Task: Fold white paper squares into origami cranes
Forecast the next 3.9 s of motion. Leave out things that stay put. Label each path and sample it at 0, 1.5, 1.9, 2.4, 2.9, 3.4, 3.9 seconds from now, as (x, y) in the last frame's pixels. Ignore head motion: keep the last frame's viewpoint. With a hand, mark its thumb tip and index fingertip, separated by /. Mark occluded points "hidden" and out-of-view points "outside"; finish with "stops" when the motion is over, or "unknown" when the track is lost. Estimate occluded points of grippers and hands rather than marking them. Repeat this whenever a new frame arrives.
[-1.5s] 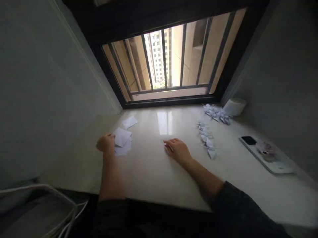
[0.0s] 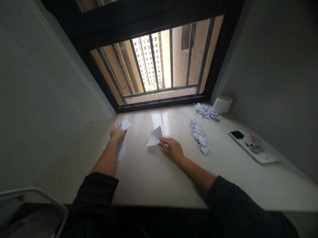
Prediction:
white paper square: (156, 137) (159, 132) (159, 131) (161, 131) (160, 136) stops
white paper square: (125, 125) (115, 145) stops
left hand: (126, 130)/(122, 124) (150, 136)/(149, 126) (154, 136)/(153, 128) (155, 135)/(153, 128) (157, 136)/(159, 133) stops
right hand: (159, 144)/(158, 139) (164, 141)/(164, 133) (168, 133)/(164, 135) (167, 134)/(167, 132) stops

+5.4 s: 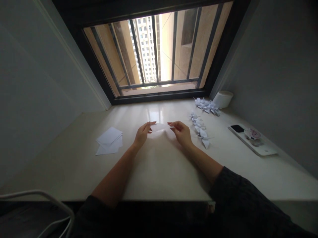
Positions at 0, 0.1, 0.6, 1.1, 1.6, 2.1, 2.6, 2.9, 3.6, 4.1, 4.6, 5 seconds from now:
left hand: (151, 124)/(156, 123) (151, 123)/(156, 124) (152, 125)/(154, 123) (147, 122)/(149, 124) (149, 123)/(150, 126) (155, 127)/(152, 119) (157, 128)/(155, 121) (156, 126)/(154, 120) (159, 129)/(158, 123) (160, 130)/(159, 123) (160, 130)/(161, 129) (156, 126)/(157, 127)
right hand: (170, 127)/(171, 127) (171, 125)/(173, 125) (171, 125)/(172, 123) (170, 125)/(171, 125) (169, 126)/(170, 127) (169, 126)/(170, 123) (169, 126)/(169, 122) (167, 129)/(166, 125) (166, 130)/(164, 124) (166, 130)/(164, 125) (164, 132)/(163, 126) (164, 130)/(171, 118)

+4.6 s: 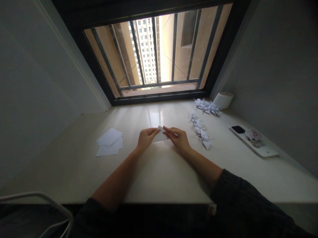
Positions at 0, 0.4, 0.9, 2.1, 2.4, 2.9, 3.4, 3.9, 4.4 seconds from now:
white paper square: (160, 134) (160, 130) (164, 131) (160, 129) (161, 130) (163, 127) (164, 128) (163, 128) (162, 127)
left hand: (160, 131)/(162, 130) (156, 127)/(158, 128) (159, 128)/(160, 130) (154, 126)/(155, 132) (156, 127)/(156, 132) (162, 132)/(158, 139) (163, 134)/(161, 139) (160, 132)/(157, 137) (158, 129)/(152, 137)
right hand: (165, 133)/(163, 127) (164, 131)/(171, 119) (162, 131)/(161, 132) (163, 131)/(163, 134) (163, 131)/(167, 137) (166, 129)/(168, 135) (175, 122)/(174, 125) stops

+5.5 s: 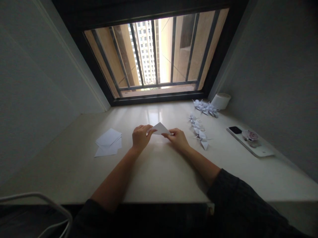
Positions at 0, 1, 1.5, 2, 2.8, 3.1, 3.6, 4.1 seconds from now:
white paper square: (160, 130) (160, 126) (160, 125) (164, 122) (161, 125) (159, 128) stops
left hand: (156, 130)/(153, 129) (153, 127)/(154, 128) (149, 124)/(150, 126) (153, 126)/(153, 130) (151, 125)/(150, 121) (155, 128)/(155, 124) stops
right hand: (163, 134)/(164, 136) (160, 134)/(160, 139) (163, 132)/(163, 137) (169, 126)/(169, 128) (167, 129)/(167, 132) (164, 132)/(165, 122) stops

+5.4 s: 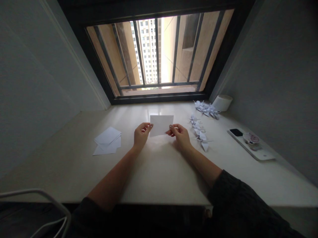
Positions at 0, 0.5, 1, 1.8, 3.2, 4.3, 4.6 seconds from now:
left hand: (152, 125)/(152, 126) (154, 127)/(153, 130) (156, 127)/(156, 127) (153, 126)/(153, 127) (153, 125)/(154, 127) (155, 126)/(155, 128) (158, 128)/(157, 131)

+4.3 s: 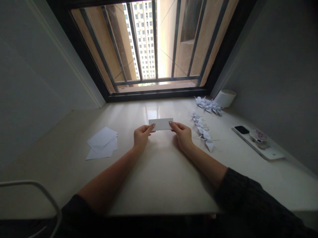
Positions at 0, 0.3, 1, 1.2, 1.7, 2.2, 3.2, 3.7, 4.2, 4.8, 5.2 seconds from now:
left hand: (155, 125)/(155, 128) (158, 127)/(157, 131) (156, 126)/(156, 130) (157, 126)/(156, 130) (159, 130)/(159, 130) (158, 129)/(158, 129) (162, 132)/(162, 133) (160, 129)/(160, 131) (156, 127)/(157, 129) stops
right hand: (171, 123)/(170, 124) (173, 122)/(172, 124) (172, 123)/(172, 123) (172, 122)/(172, 123) (171, 122)/(170, 123) (164, 128)/(165, 132) (165, 127)/(168, 133) (171, 123)/(169, 131) (165, 128)/(165, 133) (164, 130)/(164, 134) (168, 127)/(169, 132)

